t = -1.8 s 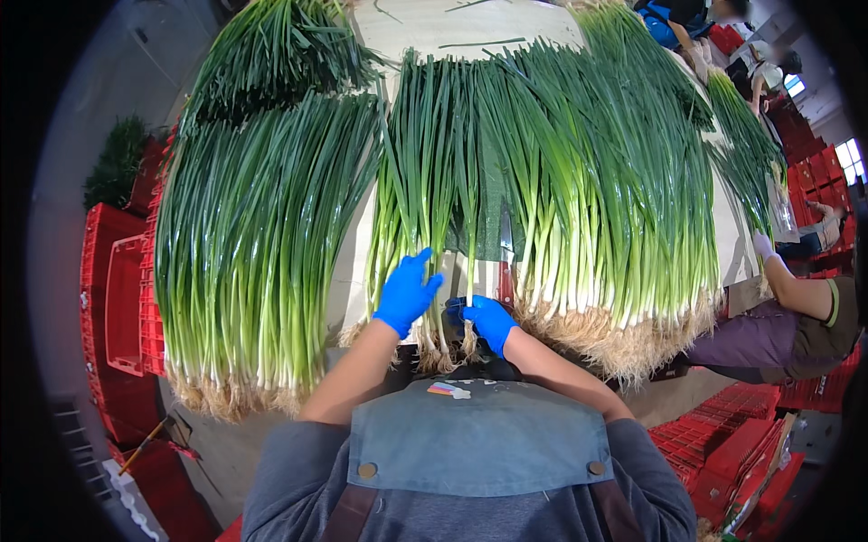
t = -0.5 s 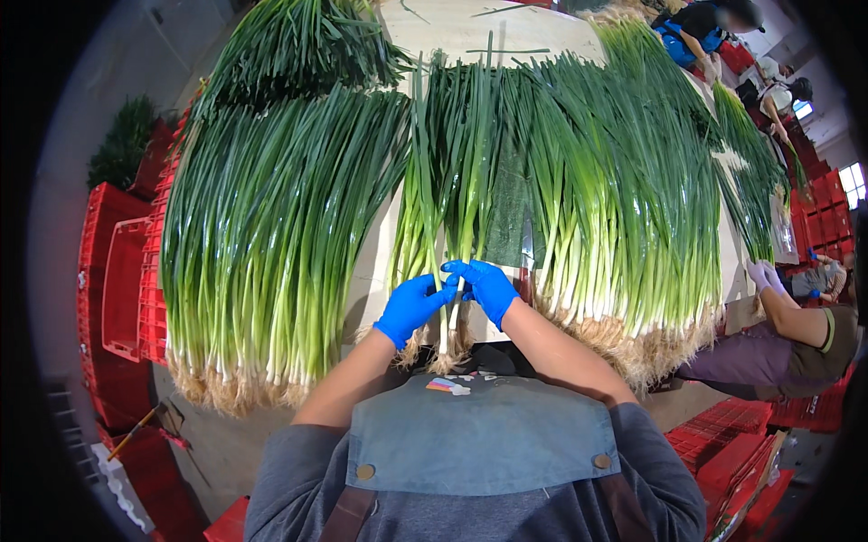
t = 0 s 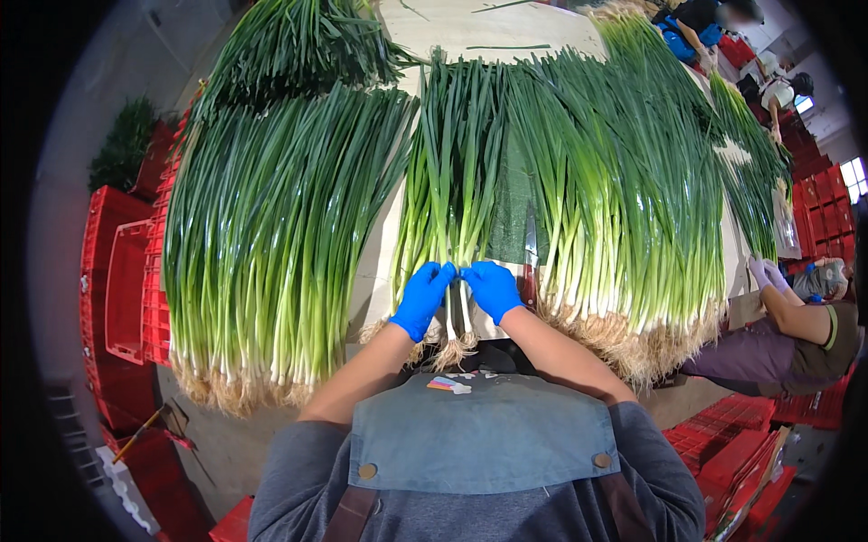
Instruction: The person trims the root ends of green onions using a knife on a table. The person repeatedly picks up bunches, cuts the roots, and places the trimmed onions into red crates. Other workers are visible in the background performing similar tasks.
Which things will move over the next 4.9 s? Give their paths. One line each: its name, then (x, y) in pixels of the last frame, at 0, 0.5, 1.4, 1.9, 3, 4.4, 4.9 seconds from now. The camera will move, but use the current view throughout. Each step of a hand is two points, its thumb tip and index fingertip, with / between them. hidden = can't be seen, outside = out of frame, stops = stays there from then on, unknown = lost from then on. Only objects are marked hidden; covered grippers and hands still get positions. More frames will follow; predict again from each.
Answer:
large bunch of green onions: (423, 210) (423, 210) (423, 210) (437, 179) (442, 148) (439, 157) (427, 158)
few green onions: (461, 217) (445, 209) (462, 220) hidden hidden hidden hidden
left hand: (451, 266)/(450, 278) (449, 237)/(455, 249) (412, 292)/(380, 254) (417, 293)/(390, 252) (427, 274)/(427, 262) (435, 290)/(432, 273) (388, 285)/(375, 263)
right hand: (462, 273)/(467, 278) (511, 320)/(509, 341) (581, 397)/(577, 392) (433, 289)/(446, 273) (431, 264)/(427, 263) (408, 290)/(404, 303) (486, 293)/(474, 297)

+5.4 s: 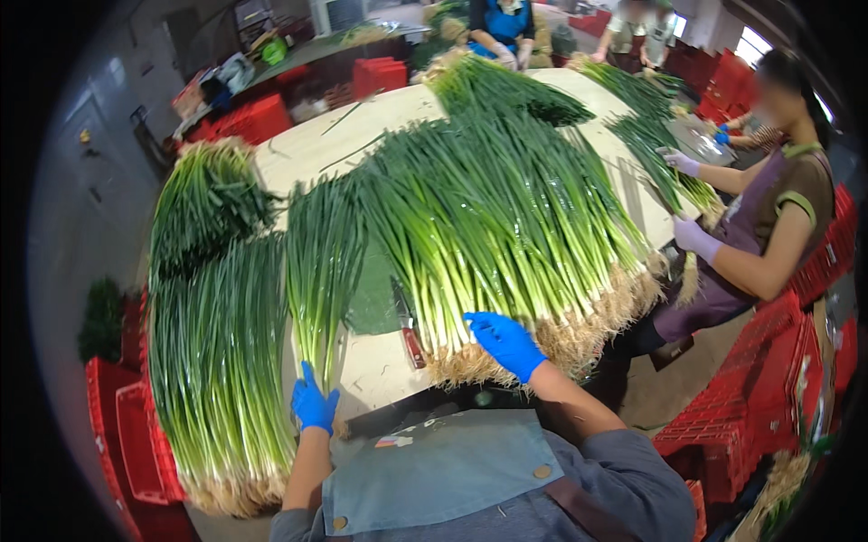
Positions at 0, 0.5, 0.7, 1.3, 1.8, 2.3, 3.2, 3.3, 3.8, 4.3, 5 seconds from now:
few green onions: hidden (432, 267) (432, 267) (440, 246) (409, 257) (405, 274) (369, 289) (368, 291) (364, 283) (365, 288) (371, 280)
green onion leaf: hidden hidden hidden hidden hidden hidden hidden hidden (365, 266) (335, 285) (619, 392)
left hand: (334, 396)/(302, 366) (451, 331)/(445, 311) (462, 320)/(457, 312) (453, 291)/(452, 295) (432, 302)/(432, 312) (414, 318)/(408, 333) (374, 334)/(368, 341) (373, 334)/(371, 342) (373, 318)/(372, 322) (350, 297)/(356, 304) (392, 335)/(388, 305)
right hand: (473, 332)/(467, 320) (472, 334)/(483, 298) (470, 339)/(482, 303) (461, 323)/(472, 315) (445, 341)/(435, 349) (418, 349)/(415, 354) (370, 365)/(378, 365) (370, 370)/(379, 372) (381, 344)/(385, 345) (410, 332)/(407, 339) (626, 406)/(637, 400)

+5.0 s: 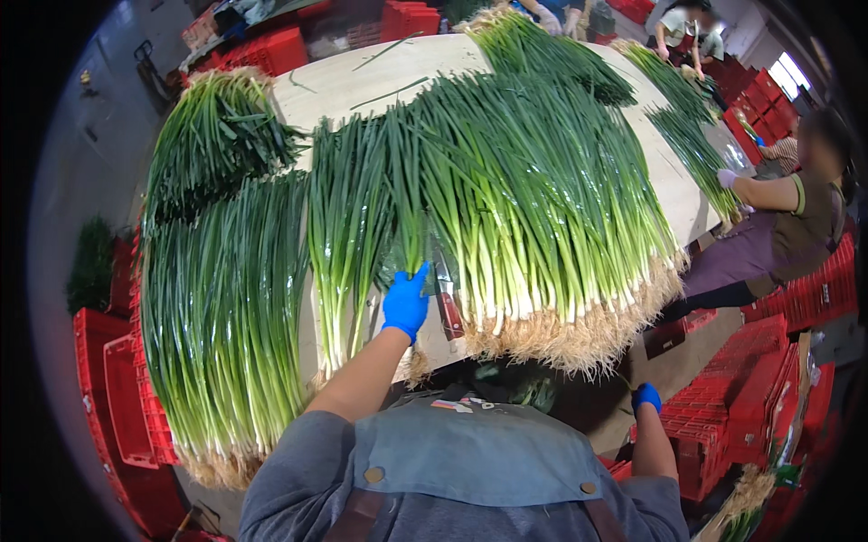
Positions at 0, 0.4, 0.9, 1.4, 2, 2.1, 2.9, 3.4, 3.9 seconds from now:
few green onions: (411, 237) (379, 239) (380, 240) (380, 240) hidden hidden hidden hidden hidden
small bunch of green onions: hidden hidden (584, 217) (572, 224) (532, 206) (518, 205) (462, 218) (397, 222) (405, 266)
left hand: (426, 298)/(425, 266) (382, 297)/(387, 276) (396, 306)/(382, 276) (428, 302)/(418, 268) (527, 254)/(536, 265) (535, 257)/(541, 266) (477, 280)/(482, 254) (421, 257)/(431, 242) (423, 316)/(432, 314)
right hand: (632, 394)/(641, 390) (573, 316)/(575, 299) (574, 274)/(619, 248) (559, 277)/(575, 267) (519, 268)/(522, 258) (523, 283)/(530, 264) (449, 332)/(438, 333) (427, 343)/(406, 341) (426, 340)/(415, 341)

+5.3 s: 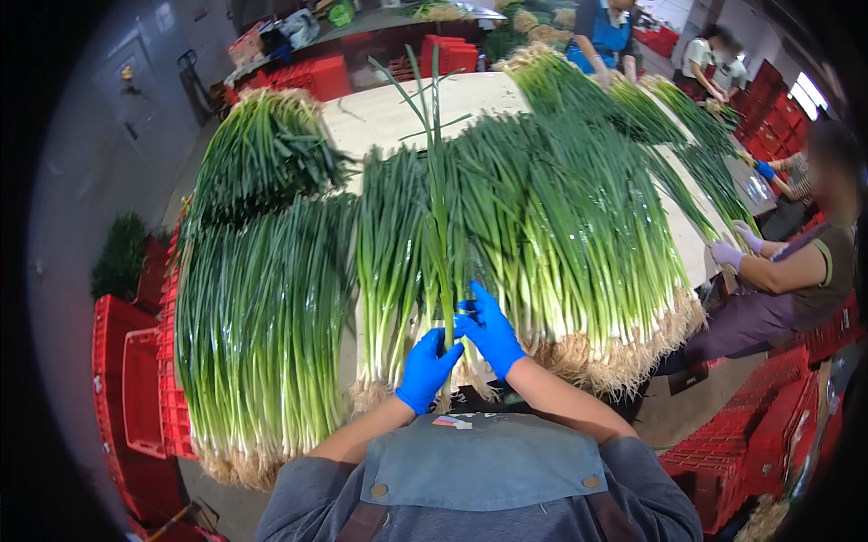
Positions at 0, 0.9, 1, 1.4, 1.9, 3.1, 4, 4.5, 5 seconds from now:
single green onion: (443, 251) (440, 265) (435, 259) (427, 218) (530, 248) (528, 204) (434, 282) (417, 283) hidden
green onion leaf: hidden (485, 317) (543, 341) hidden hidden hidden hidden hidden hidden
left hand: (460, 347)/(451, 340) (460, 297)/(472, 302) (456, 292)/(467, 292) (459, 299)/(472, 302) (497, 343)/(501, 342) (489, 296)/(496, 300) (416, 333)/(419, 307) (409, 326)/(402, 302) (415, 332)/(405, 303)
right hand: (459, 319)/(467, 291) (519, 348)/(512, 346) (553, 379)/(551, 387) (625, 450)/(631, 446) (501, 287)/(500, 257) (776, 451)/(751, 458) (497, 369)/(498, 364) (427, 349)/(442, 340) (421, 350)/(424, 347)

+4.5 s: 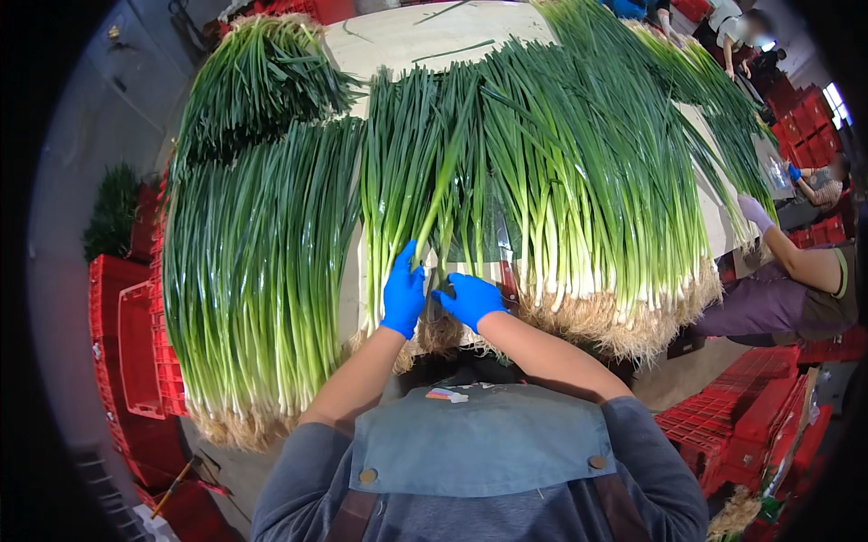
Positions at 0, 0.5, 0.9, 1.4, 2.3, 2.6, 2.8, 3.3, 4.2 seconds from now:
large bunch of green onions: (391, 203) (391, 203) (391, 203) (391, 203) (391, 203) (391, 203) (391, 203) (391, 203) (418, 219)
small bunch of green onions: (471, 210) (471, 210) (471, 210) (459, 209) (553, 220) (518, 194) (468, 209) (469, 223) hidden
left hand: (419, 269)/(412, 242) (426, 275)/(415, 242) (423, 283)/(424, 263) (457, 258)/(469, 262) (541, 211)/(545, 188) (519, 181)/(512, 153) (476, 253)/(473, 226) (468, 286)/(468, 261) (419, 290)/(404, 288)
right hand: (438, 295)/(454, 285) (431, 296)/(434, 292) (446, 299)/(447, 292) (456, 315)/(451, 292) (603, 394)/(594, 371) (542, 337)/(532, 330) (470, 312)/(468, 320) (468, 289)/(471, 283) (412, 290)/(413, 277)

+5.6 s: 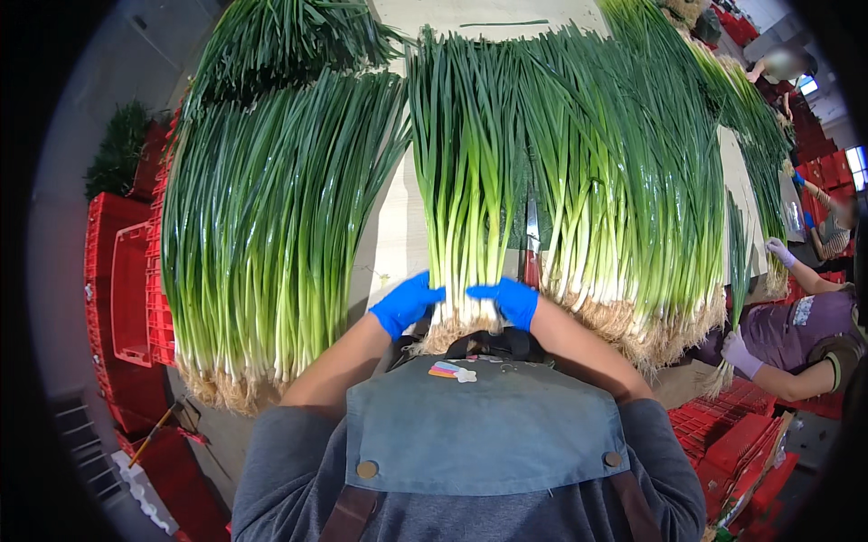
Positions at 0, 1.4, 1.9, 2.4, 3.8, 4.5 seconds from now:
large bunch of green onions: (468, 190) (450, 181) (429, 190) (445, 169) stops
left hand: (451, 290)/(456, 270) (429, 303)/(435, 299) (384, 334)/(384, 334) (400, 279)/(384, 247) unknown
right hand: (469, 289)/(458, 282) (428, 290)/(419, 295) (384, 318)/(397, 334) (441, 287)/(461, 296) (717, 341)/(715, 350) (614, 257)/(612, 252)

